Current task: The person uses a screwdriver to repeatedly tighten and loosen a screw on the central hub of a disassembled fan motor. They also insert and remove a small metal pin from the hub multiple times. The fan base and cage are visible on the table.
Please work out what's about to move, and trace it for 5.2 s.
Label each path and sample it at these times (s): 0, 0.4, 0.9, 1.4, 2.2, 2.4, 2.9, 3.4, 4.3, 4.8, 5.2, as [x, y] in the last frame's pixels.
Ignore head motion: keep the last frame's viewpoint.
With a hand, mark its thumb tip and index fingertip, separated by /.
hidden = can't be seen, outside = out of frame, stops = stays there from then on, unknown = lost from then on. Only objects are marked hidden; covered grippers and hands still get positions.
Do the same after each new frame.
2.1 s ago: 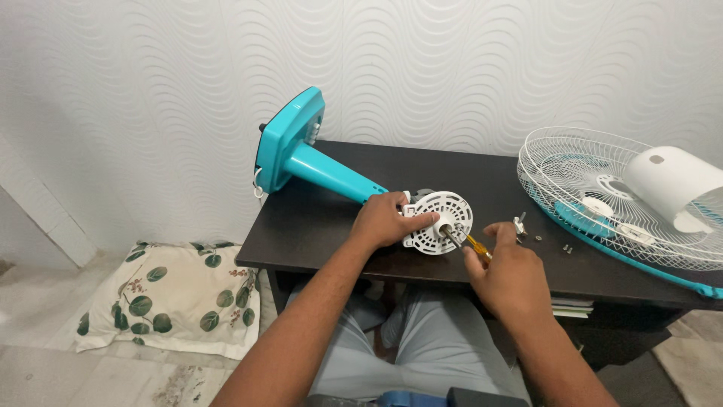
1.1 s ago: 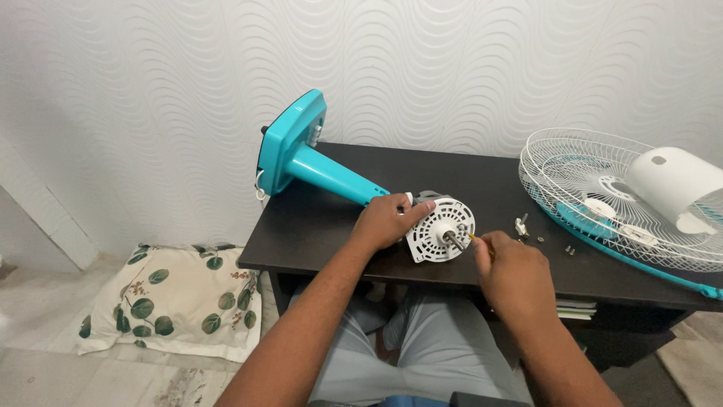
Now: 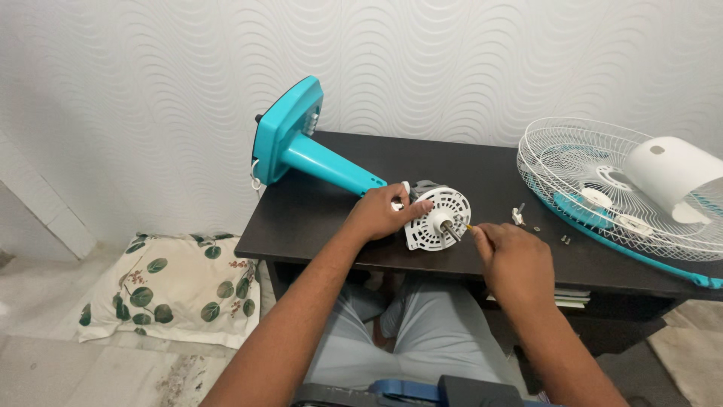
left hand: [429, 209]/[397, 213] [414, 235]/[407, 209] [420, 233]/[407, 206] [417, 237]/[407, 205] [413, 203]/[407, 207] [411, 203]/[406, 207] [412, 208]/[406, 209] [411, 209]/[404, 209] [417, 227]/[403, 214] stops
right hand: [473, 230]/[478, 230] [479, 244]/[491, 235] [478, 237]/[485, 232] [477, 237]/[486, 226] [475, 245]/[484, 234] [473, 240]/[480, 235] [473, 242]/[481, 240] [470, 243]/[477, 241] [471, 235]/[472, 231] [474, 250]/[469, 228] [471, 231]/[458, 233]

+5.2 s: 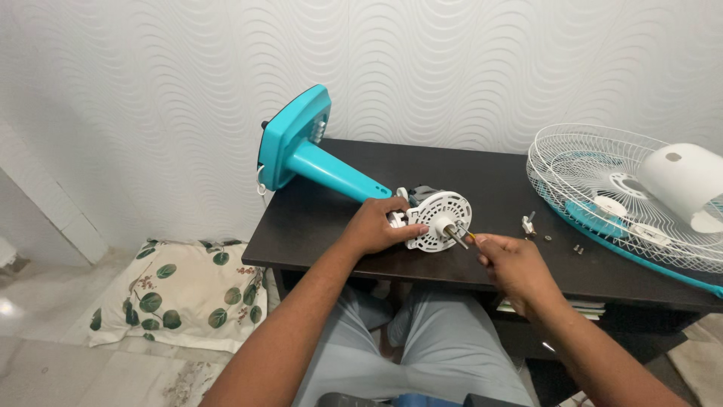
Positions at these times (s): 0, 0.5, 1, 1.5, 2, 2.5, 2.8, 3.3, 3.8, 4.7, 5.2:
yellow-handled screwdriver: [471, 239] [470, 237] [475, 245] [470, 236] [470, 236] [479, 235] [471, 230] [468, 232] [488, 224] [490, 241] [490, 241]
left hand: [425, 232]/[409, 219] [425, 233]/[410, 219] [423, 232]/[406, 221] [425, 232]/[408, 221] [425, 232]/[408, 221] [409, 219]/[403, 218] [402, 210]/[402, 215] [406, 210]/[403, 215] [407, 207]/[406, 214] stops
right hand: [480, 239]/[466, 241] [472, 241]/[473, 236] [470, 249]/[477, 247] [470, 242]/[470, 232] [472, 242]/[468, 243] [465, 232]/[471, 220] [451, 227]/[454, 219] [451, 230]/[453, 220] [491, 236]/[496, 219] [605, 267]/[608, 260] [578, 254]/[592, 252]

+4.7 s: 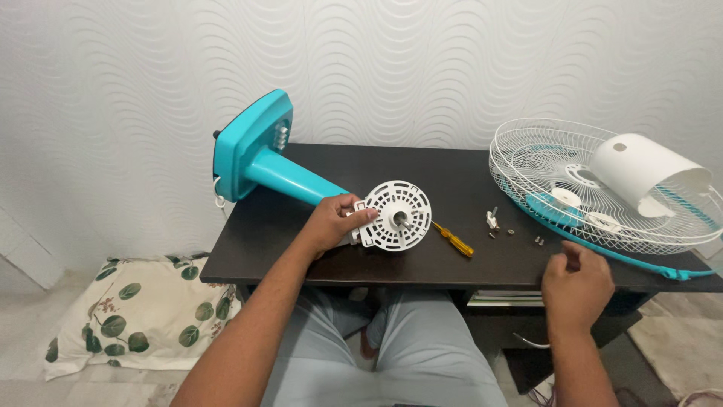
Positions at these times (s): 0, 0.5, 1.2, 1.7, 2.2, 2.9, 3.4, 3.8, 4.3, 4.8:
small metal screw: [541, 242] hidden hidden [489, 238] [392, 228] [377, 217] hidden hidden hidden hidden
right hand: [560, 253]/[563, 247] [536, 243]/[549, 240] [552, 242]/[562, 248] [494, 245]/[499, 238] [395, 234]/[399, 225] [384, 223]/[385, 213] [379, 228]/[382, 217] [381, 226]/[390, 218] [386, 222]/[389, 214] [375, 226]/[383, 214]

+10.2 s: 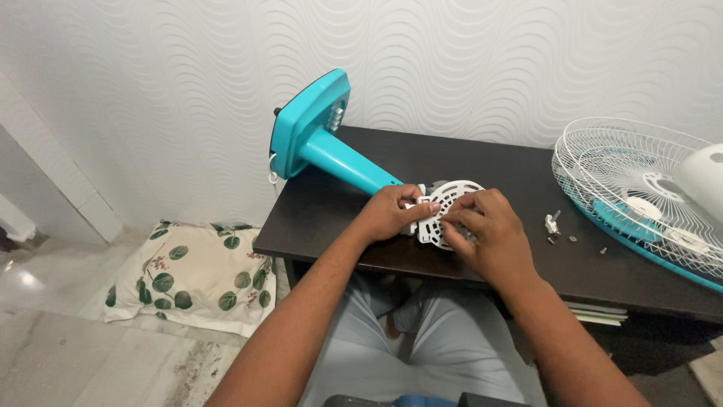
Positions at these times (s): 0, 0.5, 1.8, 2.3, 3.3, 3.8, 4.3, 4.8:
yellow-handled screwdriver: hidden hidden [472, 259] [469, 250] [460, 239] [465, 243] [470, 249] [473, 250]
right hand: [445, 229]/[450, 219] [469, 238]/[476, 225] [471, 268]/[480, 254] [462, 254]/[472, 244] [461, 241]/[469, 239] [463, 251]/[475, 259] [474, 263]/[489, 251] [491, 255]/[495, 271]

